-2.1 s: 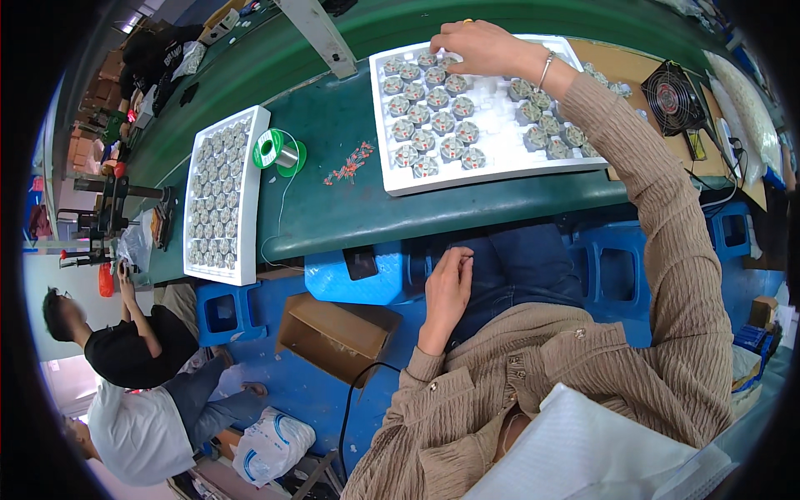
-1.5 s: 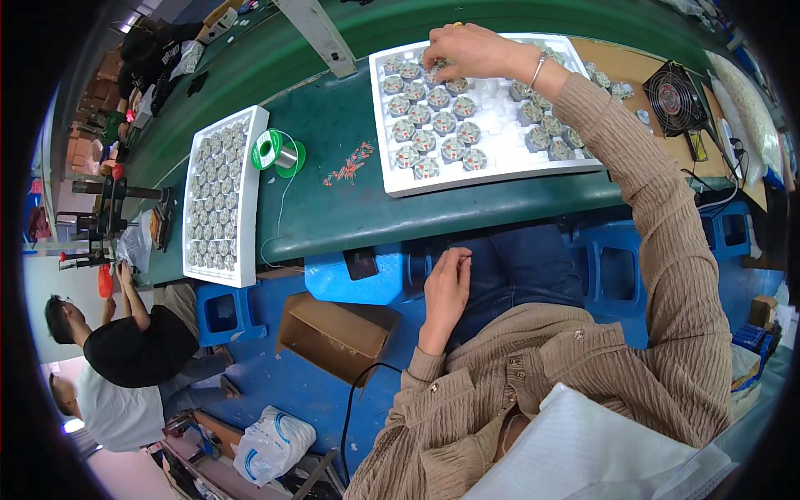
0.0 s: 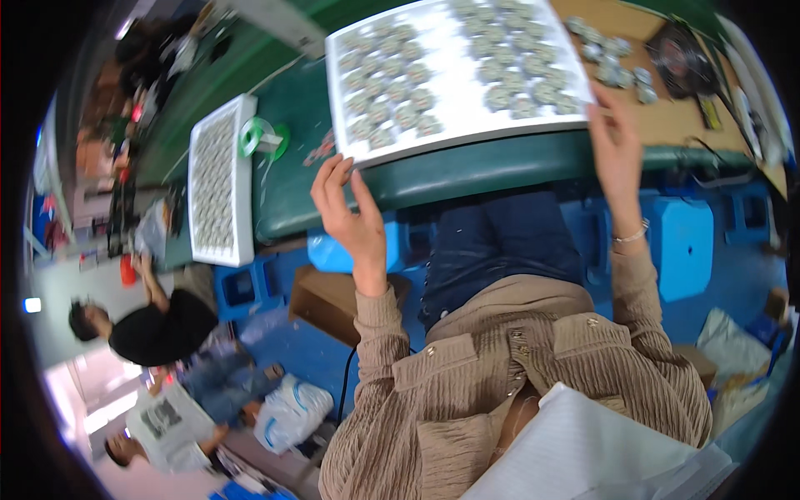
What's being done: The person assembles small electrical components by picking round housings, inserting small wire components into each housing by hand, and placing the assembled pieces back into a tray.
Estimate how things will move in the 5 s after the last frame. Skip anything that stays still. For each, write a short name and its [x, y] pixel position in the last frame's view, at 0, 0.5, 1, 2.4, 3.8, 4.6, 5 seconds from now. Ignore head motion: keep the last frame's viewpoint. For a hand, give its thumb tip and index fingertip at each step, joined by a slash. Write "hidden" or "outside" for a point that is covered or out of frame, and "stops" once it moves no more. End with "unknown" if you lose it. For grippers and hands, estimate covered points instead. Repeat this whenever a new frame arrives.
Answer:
round metal housing: hidden hidden [561, 95] [546, 89] [550, 124] [493, 227] [477, 225]
small red wire component: hidden hidden hidden [327, 152] hidden [468, 226] [463, 224]
left hand: [359, 174]/[352, 156] [358, 132]/[349, 113] [325, 141]/[324, 140] [321, 162]/[318, 156] [452, 219]/[449, 211] [462, 229]/[461, 223] [457, 223]/[456, 218]
right hand: [592, 109]/[595, 90] [558, 95]/[545, 81] [550, 90]/[539, 77] [529, 95]/[517, 71] [543, 136]/[524, 120] [477, 232]/[477, 232] [477, 234]/[471, 217]

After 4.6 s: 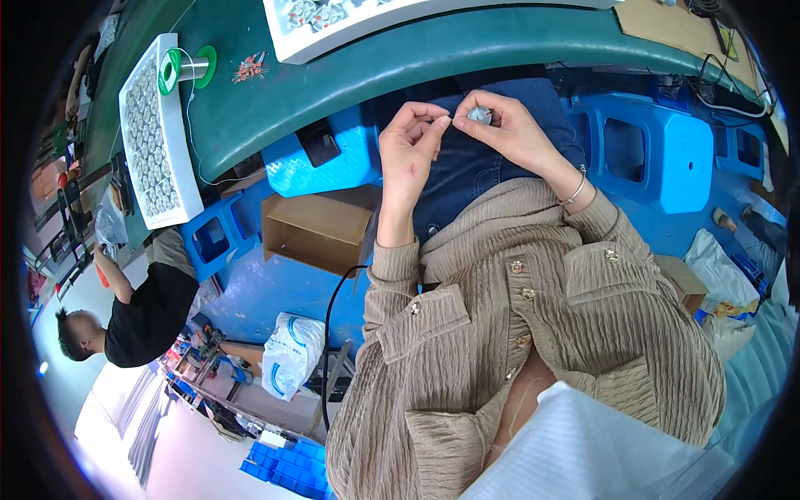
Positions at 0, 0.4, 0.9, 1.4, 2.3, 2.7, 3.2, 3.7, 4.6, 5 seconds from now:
round metal housing: [479, 116] [458, 116] [452, 121] [452, 121] [459, 122] [459, 118] [460, 118] [462, 118] [471, 111] [473, 118]
left hand: [441, 121]/[439, 115] [434, 116]/[431, 109] [438, 115]/[436, 112] [438, 115]/[435, 111] [446, 120]/[446, 116] [452, 120]/[451, 116] [452, 119]/[452, 118] [453, 125]/[454, 119] [450, 108]/[463, 91] [532, 408]/[580, 387]
right hand: [460, 124]/[460, 124] [460, 127]/[450, 107] [458, 139]/[445, 112] [458, 139]/[445, 112] [460, 122]/[450, 114] [460, 117]/[452, 111] [460, 117]/[454, 110] [462, 112]/[452, 108] [476, 106]/[461, 103] [476, 107]/[462, 105]

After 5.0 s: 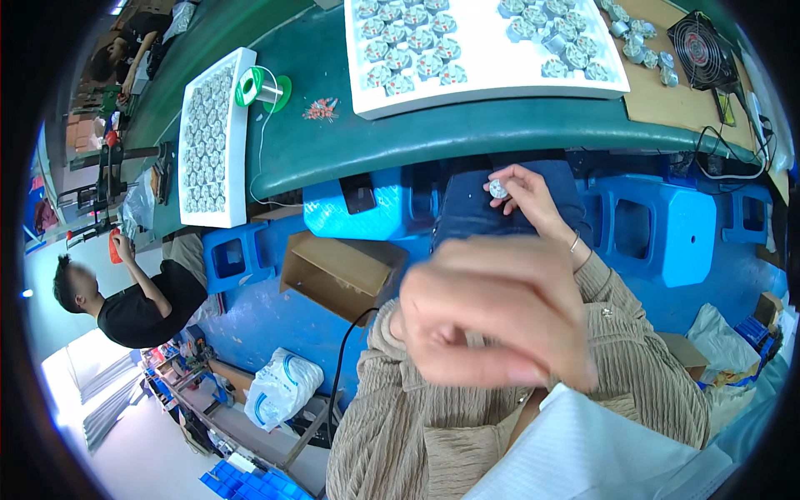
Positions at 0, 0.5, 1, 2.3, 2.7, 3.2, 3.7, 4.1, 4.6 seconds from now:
round metal housing: [499, 189] [498, 186] [498, 183] [485, 188] [481, 195] [493, 189] [507, 95] [484, 54] [477, 55]
left hand: [541, 357]/[574, 349] [299, 251]/[374, 263] [232, 269]/[270, 267] unknown

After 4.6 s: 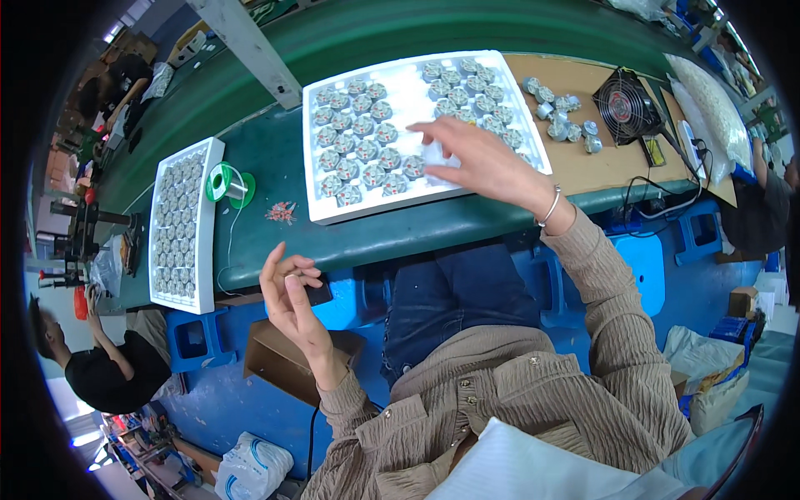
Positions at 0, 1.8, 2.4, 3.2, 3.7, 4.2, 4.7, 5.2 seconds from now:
small red wire component: hidden hidden [400, 272] [414, 273] [416, 274] stops
left hand: [288, 274]/[282, 244] [280, 234]/[280, 233] [395, 272]/[394, 266] [409, 274]/[406, 270] [412, 277]/[410, 272] [412, 277]/[412, 272] [418, 279]/[418, 275] [419, 277]/[419, 275]
right hand: [434, 160]/[425, 141] [436, 296]/[420, 271] [426, 282]/[417, 269] [430, 291]/[422, 267] [431, 295]/[418, 270] [428, 290]/[418, 273] [430, 279]/[422, 271] [432, 279]/[424, 271]

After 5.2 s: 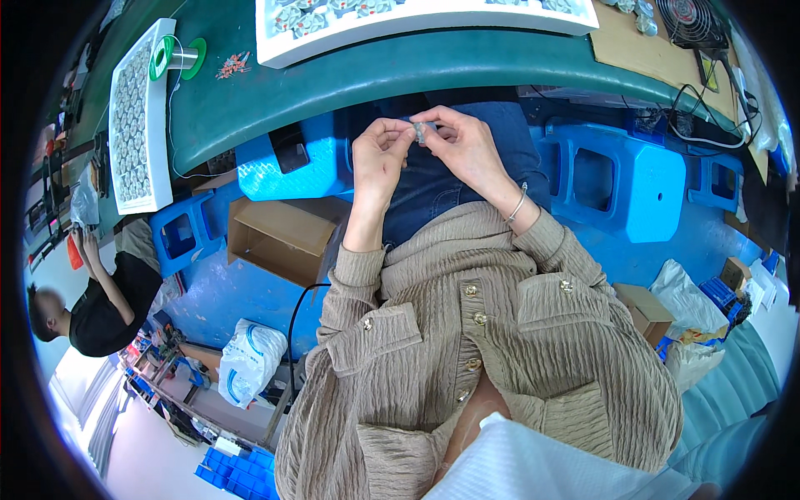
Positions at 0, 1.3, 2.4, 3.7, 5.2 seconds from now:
round metal housing: [422, 132] [428, 131] outside stops
round metal housing: hidden hidden outside [448, 38] [418, 137]
small red wire component: hidden hidden hidden [249, 60] [393, 132]
left hand: [411, 133]/[411, 131] [397, 130]/[401, 118] [388, 135]/[393, 123] [247, 75]/[244, 72] [388, 137]/[388, 130]
right hand: [428, 137]/[417, 126] [427, 141]/[413, 127] outside [462, 57]/[439, 14] [407, 146]/[407, 136]

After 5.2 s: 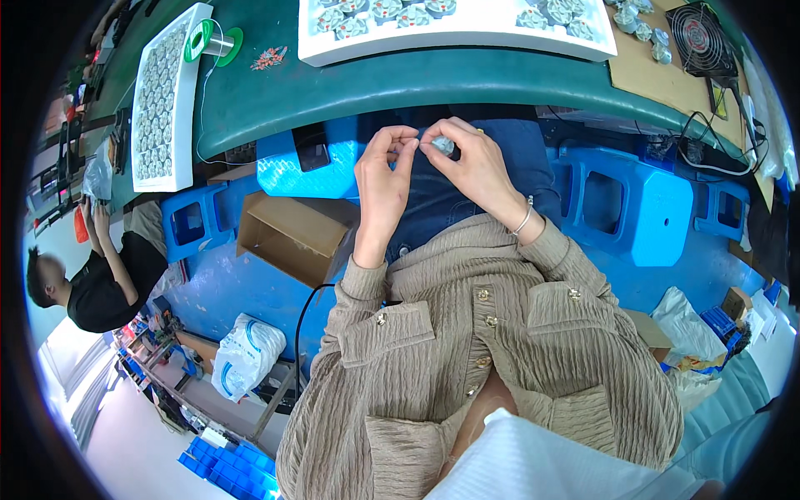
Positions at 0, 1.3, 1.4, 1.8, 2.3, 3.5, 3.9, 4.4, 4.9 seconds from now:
round metal housing: [441, 146] [423, 145] [422, 146] [427, 145] [434, 142] [435, 142] [438, 143] outside outside
right hand: [430, 154]/[430, 144] [427, 165]/[417, 136] [427, 164]/[418, 136] [429, 149]/[421, 136] [437, 144]/[429, 136] [440, 138]/[426, 132] [441, 138]/[430, 129] outside outside

